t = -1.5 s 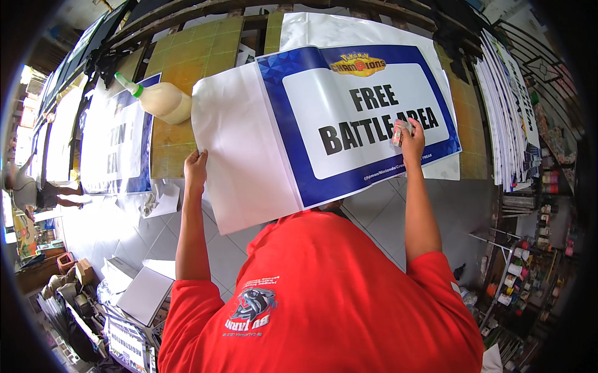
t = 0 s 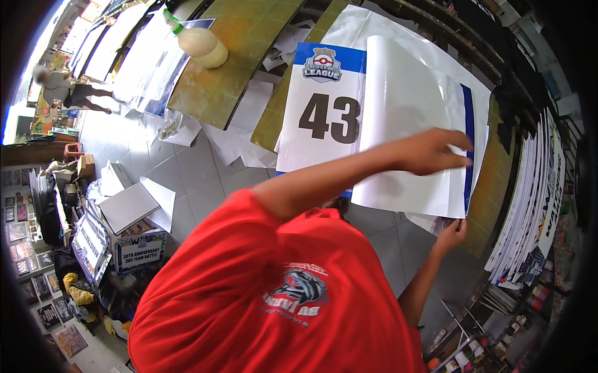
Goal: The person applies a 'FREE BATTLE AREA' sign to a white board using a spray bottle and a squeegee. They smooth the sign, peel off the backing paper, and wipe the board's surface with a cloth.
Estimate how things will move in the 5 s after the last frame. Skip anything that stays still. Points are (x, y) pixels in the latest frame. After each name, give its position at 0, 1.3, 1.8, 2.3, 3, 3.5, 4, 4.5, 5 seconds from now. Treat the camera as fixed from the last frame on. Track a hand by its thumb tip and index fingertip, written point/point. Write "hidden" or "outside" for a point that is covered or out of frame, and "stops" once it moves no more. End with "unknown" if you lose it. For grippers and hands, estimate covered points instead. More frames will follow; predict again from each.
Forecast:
spray bottle with green nozzle: (200, 45) (240, 151) (271, 127) (269, 125) (257, 251) (262, 267) (269, 270) (261, 230) (255, 192)
small red squeegee: (459, 225) (383, 252) (396, 263) (378, 261) (397, 263) (400, 261) (397, 266) (394, 266) (385, 269)
left hand: (457, 155)/(457, 144) (257, 96)/(258, 91) (282, 77)/(279, 81) (288, 75)/(284, 77) (275, 202)/(270, 199) (277, 221)/(271, 217) (288, 219)/(282, 215) (276, 170)/(269, 166) (277, 128)/(271, 127)
right hand: (457, 217)/(461, 214) (392, 252)/(391, 245) (405, 264)/(403, 258) (388, 259)/(386, 254) (405, 259)/(402, 255) (407, 257)/(404, 253) (405, 263)/(403, 259) (402, 263)/(400, 259) (393, 265)/(391, 262)

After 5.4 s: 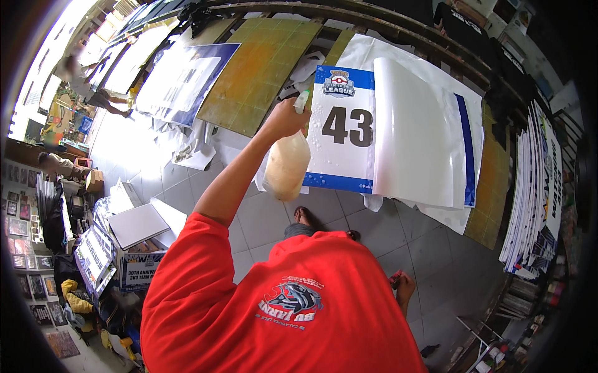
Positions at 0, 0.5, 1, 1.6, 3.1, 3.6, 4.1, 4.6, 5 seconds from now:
spray bottle with green nozzle: (288, 161) (270, 129) (266, 117) (226, 65) (222, 63) stops
small red squeegee: (395, 279) (388, 281) (383, 279) (378, 282) (454, 209) (467, 202) (446, 192) (438, 189) (437, 187)
blue 'FREE BATTLE AREA' sign: (422, 135) (422, 135) (422, 135) (422, 135) (419, 143) (446, 148) (451, 146) (447, 144) (446, 144)
white backing paper sheet: (419, 132) (419, 132) (419, 132) (419, 132) (407, 138) (381, 110) (334, 125) (328, 130) (329, 130)
left hand: (308, 113)/(302, 113) (292, 83)/(288, 84) (284, 73)/(282, 70) (218, 41)/(213, 38) (436, 208)/(452, 185) (355, 120)/(349, 117) (239, 164)/(237, 159) (236, 164)/(236, 156) (239, 169)/(242, 162)
right hand: (401, 276)/(398, 274) (395, 275)/(391, 273) (388, 274)/(384, 274) (387, 276)/(384, 276) (448, 206)/(457, 198) (458, 196)/(468, 189) (438, 190)/(441, 182) (429, 188)/(432, 180) (429, 186)/(434, 177)

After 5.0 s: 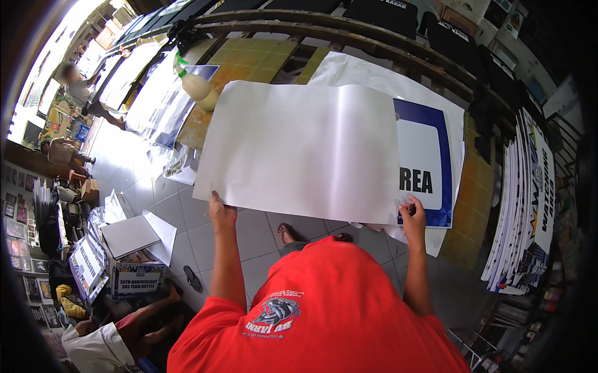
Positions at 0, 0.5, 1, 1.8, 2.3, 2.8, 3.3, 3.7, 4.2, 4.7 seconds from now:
small red squeegee: (409, 208) (407, 205) (405, 206) (404, 215) (379, 194) (340, 180) (340, 187) (342, 189) hidden hidden
blue 'FREE BATTLE AREA' sign: (420, 163) (418, 161) (418, 163) (420, 167) (375, 166) (364, 164) (365, 162) (366, 162) (410, 164) (406, 160)
white backing paper sheet: (301, 151) (303, 154) (300, 156) (313, 158) (263, 155) (243, 155) (247, 149) (253, 148) (293, 149) (287, 149)
left hand: (213, 191)/(217, 183) (219, 199)/(226, 196) (342, 229)/(347, 191) (369, 222)/(379, 189) (317, 201)/(315, 190) (297, 214)/(285, 196) (206, 184)/(193, 188) (206, 180)/(206, 180) (198, 169)/(200, 169) (191, 173)/(193, 173)
right hand: (400, 207)/(407, 198) (398, 204)/(405, 198) (396, 204)/(401, 196) (401, 199)/(398, 191) (374, 191)/(370, 175) (338, 188)/(335, 166) (338, 192)/(337, 168) (343, 192)/(341, 170) (349, 188)/(349, 173) (362, 183)/(354, 177)

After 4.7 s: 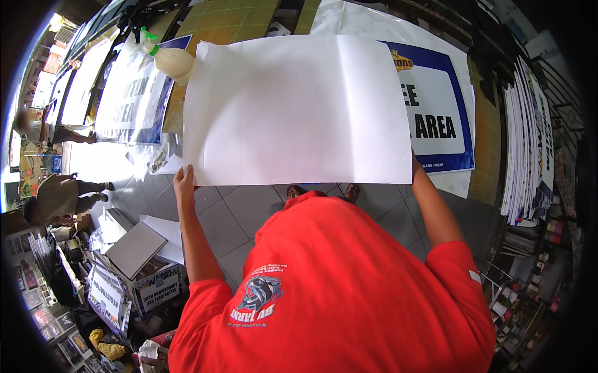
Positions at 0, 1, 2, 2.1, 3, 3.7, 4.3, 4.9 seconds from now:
spray bottle with green nozzle: (173, 62) (176, 64) (135, 34) stops
small red squeegee: hidden hidden hidden hidden hidden (379, 140) (380, 143) (402, 130)
blue 'FREE BATTLE AREA' sign: (430, 107) hidden hidden hidden (418, 108) (387, 113) (383, 113) (381, 116)
white backing paper sheet: (297, 110) (291, 111) (291, 111) (291, 111) (277, 111) (240, 120) (226, 124) (191, 114)
left hand: (190, 164)/(192, 164) (166, 46)/(160, 51) (140, 33)/(128, 39) (165, 54)/(155, 53) (171, 138)/(175, 139) (144, 148)/(148, 149) (131, 150)/(135, 151) (141, 117)/(131, 110)

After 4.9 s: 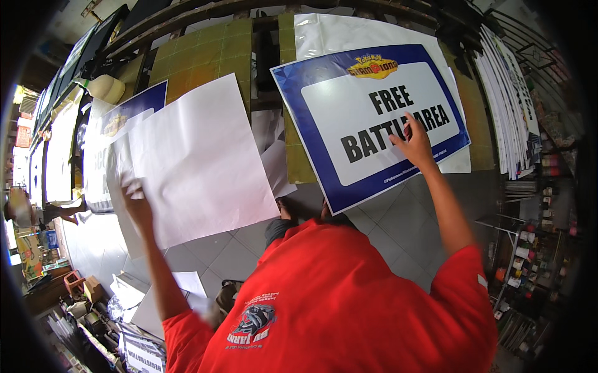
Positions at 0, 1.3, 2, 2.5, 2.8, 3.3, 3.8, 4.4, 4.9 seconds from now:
small red squeegee: (406, 131) (322, 72) (371, 55) (280, 86) (373, 64) (345, 90) (290, 108) (329, 86) (279, 104)
left hand: (139, 183)/(126, 177) (297, 123)/(291, 126) (295, 122)/(290, 127) (292, 123)/(288, 127) (291, 123)/(287, 128) (290, 123)/(287, 128) (282, 122)/(281, 125) stops
right hand: (397, 136)/(404, 115) (320, 62)/(327, 62) (362, 50)/(367, 50) (279, 80)/(286, 77) (368, 60)/(369, 59) (344, 83)/(351, 80) (289, 105)/(293, 100) (328, 78)/(334, 76) (279, 96)/(282, 93)

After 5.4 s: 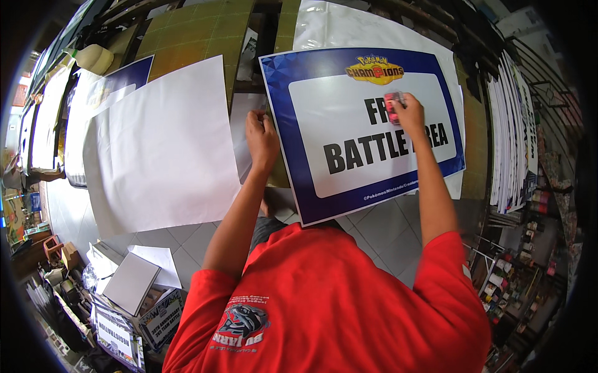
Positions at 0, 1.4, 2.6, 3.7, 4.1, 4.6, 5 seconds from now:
small red squeegee: (393, 108) (346, 103) (337, 114) (331, 175) (336, 173) (313, 226) (333, 167)
left hand: (266, 116)/(264, 113) (260, 114)/(268, 112) (264, 110)/(271, 103) (283, 110)/(265, 96) (278, 109)/(259, 94) (287, 108)/(269, 94) (285, 109)/(271, 94)
right hand: (394, 100)/(398, 98) (340, 96)/(347, 94) (339, 117)/(343, 111) (342, 177)/(336, 174) (340, 178)/(334, 175) (324, 223)/(317, 221) (341, 170)/(337, 167)

